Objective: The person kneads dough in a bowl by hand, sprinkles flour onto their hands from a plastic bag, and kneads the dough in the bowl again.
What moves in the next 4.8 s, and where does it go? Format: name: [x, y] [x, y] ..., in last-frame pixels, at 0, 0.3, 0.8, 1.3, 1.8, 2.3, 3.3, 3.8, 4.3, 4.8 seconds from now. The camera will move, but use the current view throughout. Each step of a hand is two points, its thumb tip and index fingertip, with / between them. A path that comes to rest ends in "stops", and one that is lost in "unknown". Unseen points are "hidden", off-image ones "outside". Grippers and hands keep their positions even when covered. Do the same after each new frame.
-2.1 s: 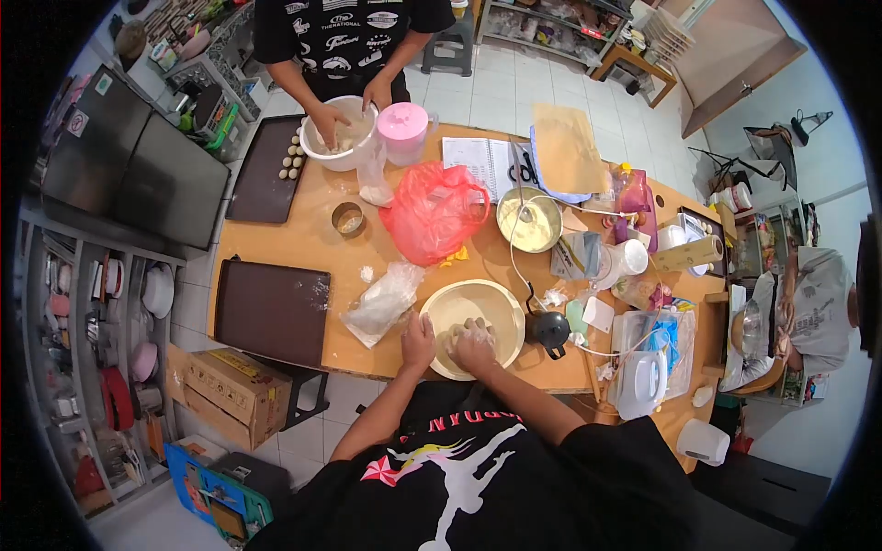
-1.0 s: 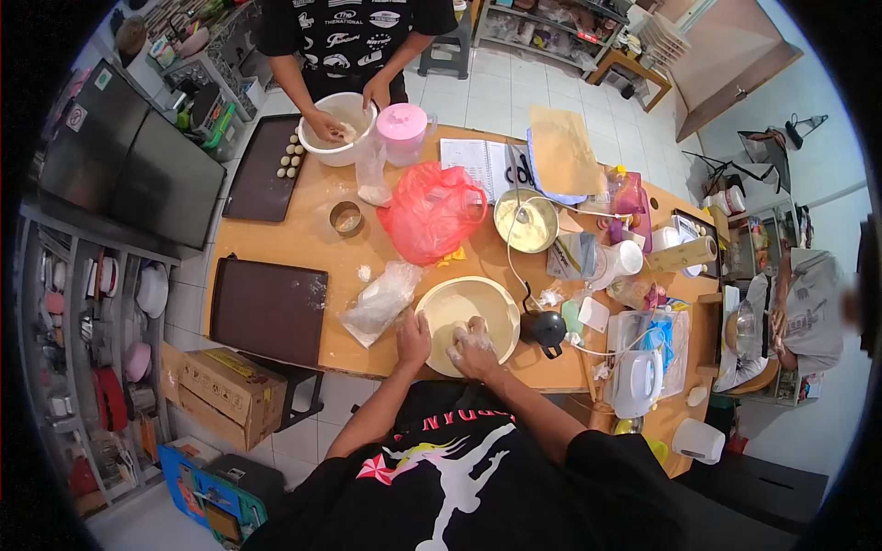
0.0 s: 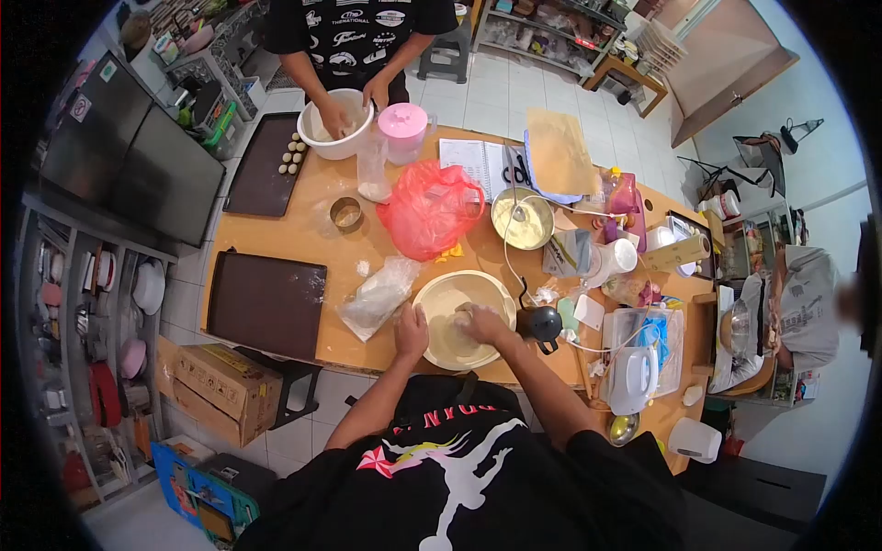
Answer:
lump of pale dough: [464, 321] [460, 341] [450, 316] [461, 309] [447, 322] [445, 316] [445, 328] [438, 310] [456, 298] [450, 327]
right hand: [460, 319]/[462, 309] [449, 342]/[457, 331] [437, 308]/[445, 311] [447, 300]/[454, 300] [438, 334]/[454, 302] [443, 320]/[456, 304] [437, 326]/[450, 304] [426, 310]/[437, 304] [453, 293]/[464, 286] [446, 321]/[470, 300]

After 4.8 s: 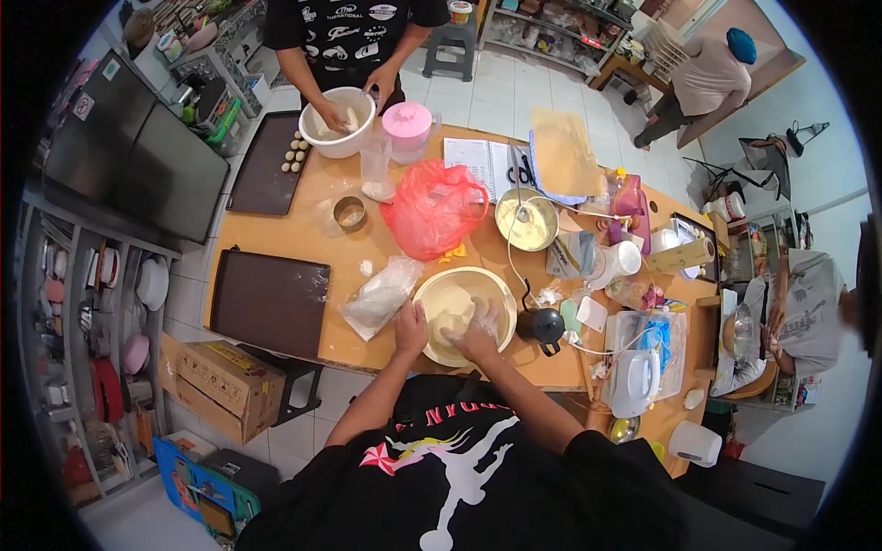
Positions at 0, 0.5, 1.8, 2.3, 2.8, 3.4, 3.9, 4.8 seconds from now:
lump of pale dough: [452, 328] [447, 326] [462, 327] [465, 317] [449, 310] [465, 304] [455, 320] [447, 312]
left hand: [421, 302]/[416, 308] [421, 305]/[416, 310] [423, 297]/[416, 296] [423, 296]/[414, 292] [423, 298]/[418, 296] [421, 292]/[417, 294] [423, 290]/[417, 296] [418, 292]/[410, 285]
right hand: [449, 323]/[473, 301] [434, 322]/[454, 309] [461, 334]/[452, 311] [452, 319]/[457, 305] [433, 311]/[443, 297] [459, 300]/[463, 308] [442, 319]/[451, 310] [465, 309]/[467, 310]

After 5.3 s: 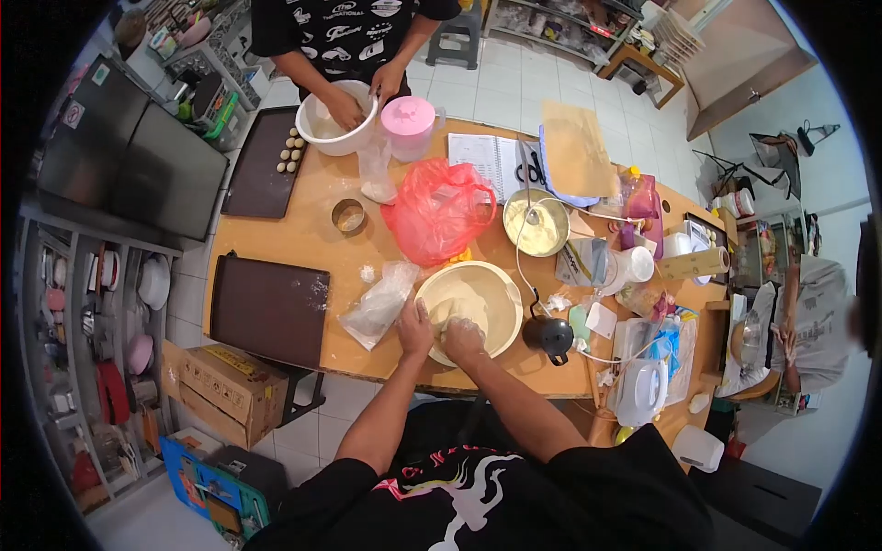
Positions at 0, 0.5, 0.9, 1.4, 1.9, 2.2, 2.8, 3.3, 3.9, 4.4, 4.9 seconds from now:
lump of pale dough: [451, 333] [456, 326] [454, 320] [457, 344] [451, 316] [461, 319] [468, 326] [459, 341] [453, 328] [458, 315] [454, 314]
right hand: [445, 333]/[453, 332] [458, 327]/[450, 331] [451, 315]/[455, 302] [464, 353]/[464, 347] [450, 319]/[456, 319] [466, 303]/[461, 309] [491, 314]/[476, 316] [460, 336]/[468, 329] [450, 333]/[457, 331] [469, 311]/[460, 313] [442, 313]/[450, 304]

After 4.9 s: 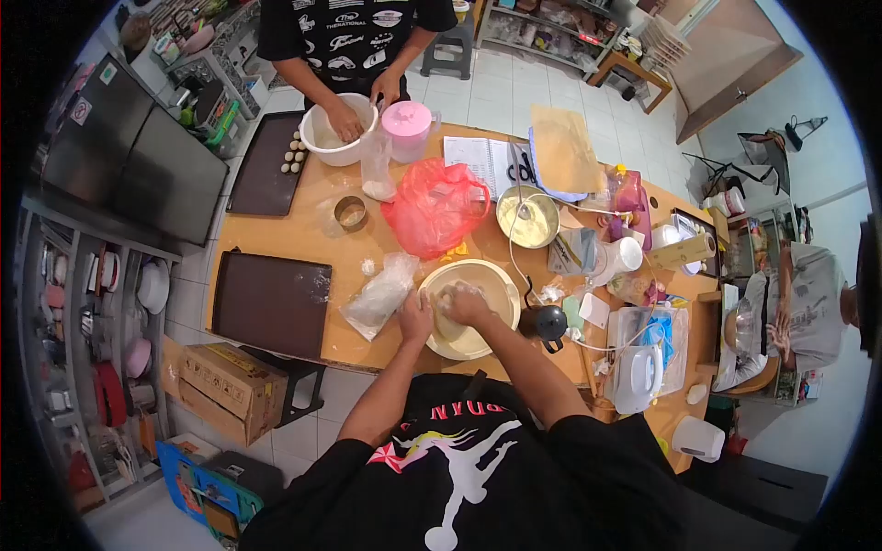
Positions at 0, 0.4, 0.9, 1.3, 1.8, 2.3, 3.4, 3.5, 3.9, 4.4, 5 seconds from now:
lump of pale dough: [452, 302] [467, 339] [456, 321] [459, 299] [471, 304] [468, 321] [457, 304] [458, 305] [461, 300] [451, 299] [460, 292]
right hand: [440, 301]/[448, 294] [457, 334]/[467, 330] [442, 317]/[452, 314] [445, 300]/[455, 297] [460, 297]/[470, 295] [456, 327]/[467, 306] [455, 314]/[465, 301] [454, 314]/[464, 299] [450, 319]/[451, 293] [442, 306]/[452, 290] [453, 295]/[462, 291]

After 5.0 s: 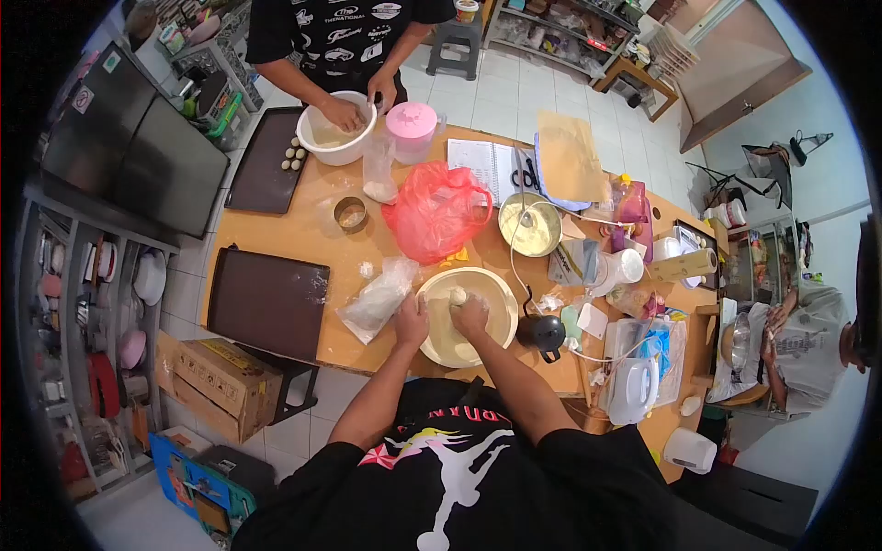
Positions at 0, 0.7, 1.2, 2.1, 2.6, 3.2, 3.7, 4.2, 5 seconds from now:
lump of pale dough: [459, 299] [467, 314] [465, 319] [457, 301] [463, 322] [443, 314] [456, 311] [452, 328] [443, 314]
right hand: [452, 302]/[461, 297] [454, 314]/[465, 311] [470, 330]/[480, 299] [447, 291]/[462, 287] [462, 321]/[463, 316] [438, 313]/[445, 314] [463, 281]/[458, 285] [462, 332]/[469, 329] [435, 323]/[446, 323]

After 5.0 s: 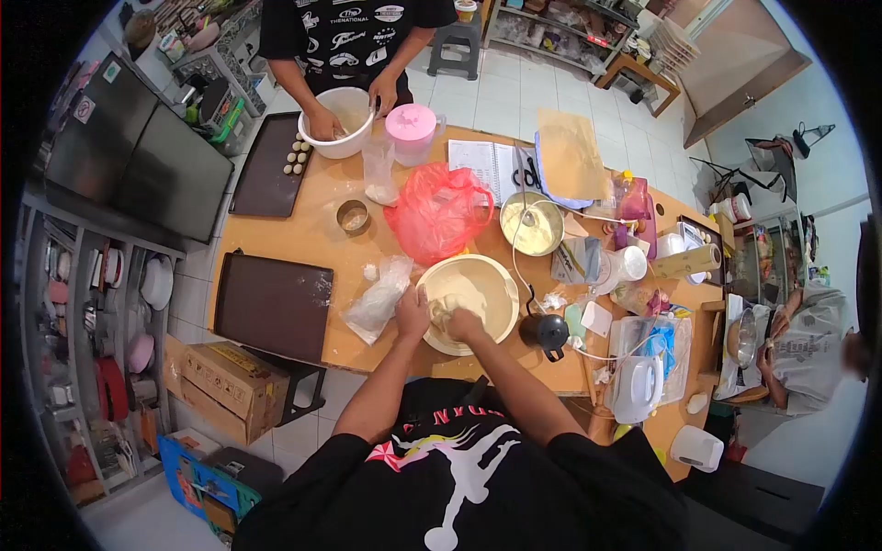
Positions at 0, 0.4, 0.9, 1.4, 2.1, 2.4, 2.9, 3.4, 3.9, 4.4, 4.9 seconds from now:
lump of pale dough: [446, 314] [452, 314] [450, 332] [447, 309] [454, 315] [453, 338] [446, 319] [458, 322] [448, 329] [464, 306] [458, 301]
right hand: [438, 323]/[450, 323] [452, 300]/[458, 295] [459, 338]/[460, 334] [439, 308]/[448, 308] [451, 313]/[453, 305] [469, 348]/[472, 342] [447, 329]/[448, 325] [481, 309]/[484, 302] [436, 327]/[451, 319] [454, 318]/[471, 297] [450, 312]/[467, 298]

